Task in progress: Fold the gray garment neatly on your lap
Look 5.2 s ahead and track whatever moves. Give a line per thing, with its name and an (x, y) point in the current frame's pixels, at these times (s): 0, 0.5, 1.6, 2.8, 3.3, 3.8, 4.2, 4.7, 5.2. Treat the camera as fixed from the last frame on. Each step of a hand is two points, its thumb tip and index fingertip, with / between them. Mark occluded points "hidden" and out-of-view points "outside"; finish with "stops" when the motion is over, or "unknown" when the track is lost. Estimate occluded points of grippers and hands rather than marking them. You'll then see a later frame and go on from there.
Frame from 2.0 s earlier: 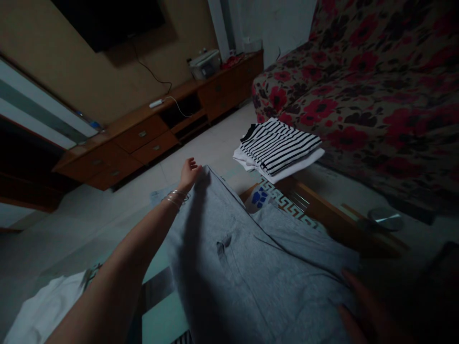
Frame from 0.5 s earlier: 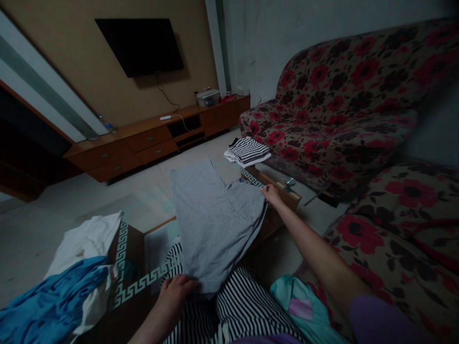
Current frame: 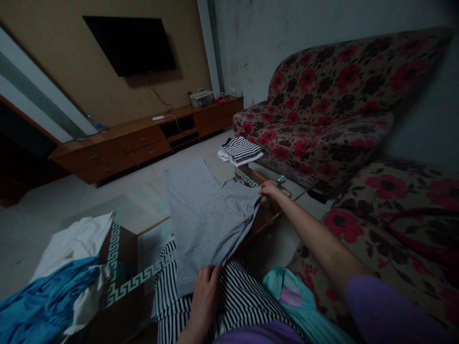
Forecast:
gray T-shirt: (208, 220) (208, 219) (207, 218) (208, 224) (204, 226) (172, 261) (173, 259) (173, 258) (175, 255)
left hand: (212, 282)/(221, 267) (201, 286)/(211, 281) (230, 239)/(233, 240) (239, 252)/(245, 249) (179, 271)/(188, 273) (139, 317)/(156, 305) (196, 301)/(205, 280) (197, 291)/(199, 298) (186, 300)/(194, 298)

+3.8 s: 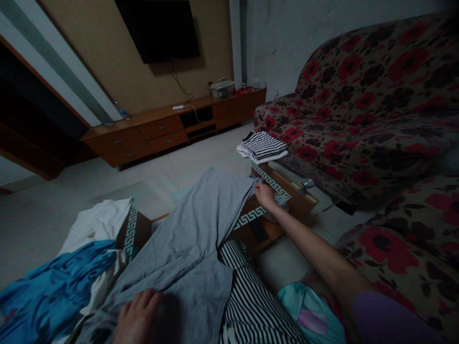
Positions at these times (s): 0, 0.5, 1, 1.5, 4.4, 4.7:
gray T-shirt: (186, 258) (187, 255) (188, 255) (190, 253) (195, 227) (194, 226)
left hand: (152, 313)/(168, 301) (209, 306)/(220, 285) (211, 297)/(213, 305) (200, 307)/(209, 306) (145, 264)/(143, 265) (136, 275)/(134, 271)
right hand: (257, 191)/(255, 190) (253, 186)/(254, 183) (253, 184)/(252, 180) (253, 184)/(252, 181) (215, 176)/(216, 173) (233, 231)/(238, 227)

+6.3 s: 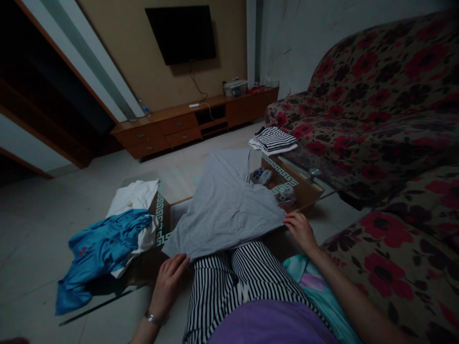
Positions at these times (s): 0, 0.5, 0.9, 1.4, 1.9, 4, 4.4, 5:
gray T-shirt: (226, 208) (223, 209) (213, 211) (209, 212) (211, 213) (226, 182) (225, 177) (213, 189)
left hand: (179, 271)/(190, 260) (241, 252)/(244, 233) (237, 243)/(241, 239) (230, 238)/(225, 234) (229, 241)/(224, 230) (216, 141)/(214, 140) (212, 132)/(211, 129) (174, 174)/(175, 172)
right hand: (287, 222)/(283, 223) (281, 216)/(284, 217) (250, 188)/(253, 188) (208, 200)/(207, 201) (239, 190)/(237, 187) (244, 141)/(246, 140) (240, 128)/(242, 127) (230, 171)/(228, 169)

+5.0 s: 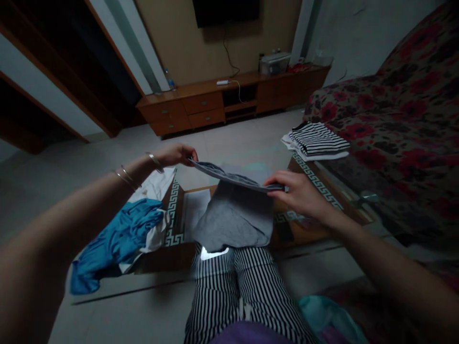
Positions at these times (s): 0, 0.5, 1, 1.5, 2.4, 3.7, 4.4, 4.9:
gray T-shirt: (237, 205) (235, 216) (234, 223) (238, 226) (234, 215) (257, 220) (249, 221) (249, 224)
left hand: (192, 173)/(193, 171) (184, 217)/(191, 219) (178, 231)/(183, 235) (232, 192)/(236, 181) (225, 157)/(224, 155) (223, 246)/(224, 240) (223, 253)/(223, 256) (224, 260)/(223, 265)
right hand: (267, 193)/(265, 190) (262, 255)/(253, 256) (252, 279)/(249, 279) (245, 193)/(244, 187) (268, 180)/(267, 174) (301, 220)/(295, 218) (222, 175)/(227, 175) (221, 180)/(217, 175)

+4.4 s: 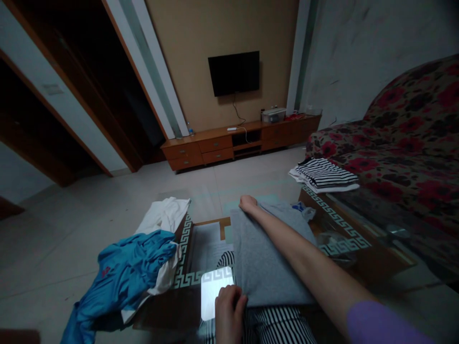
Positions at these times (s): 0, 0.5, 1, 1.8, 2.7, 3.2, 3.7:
gray T-shirt: (269, 256) (269, 260) (275, 258) (275, 264) (277, 253) (276, 255) (275, 251)
left hand: (243, 296)/(243, 301) (244, 306)/(244, 314) (239, 256)/(240, 243) (237, 211)/(230, 209) (254, 309)/(259, 304) (248, 312)/(254, 319) (275, 292)/(280, 272)
right hand: (238, 205)/(242, 205) (236, 210)/(233, 206) (276, 206)/(279, 208) (253, 202)/(257, 204) (336, 261)/(334, 267) (344, 275)/(347, 281) (300, 223)/(302, 220)

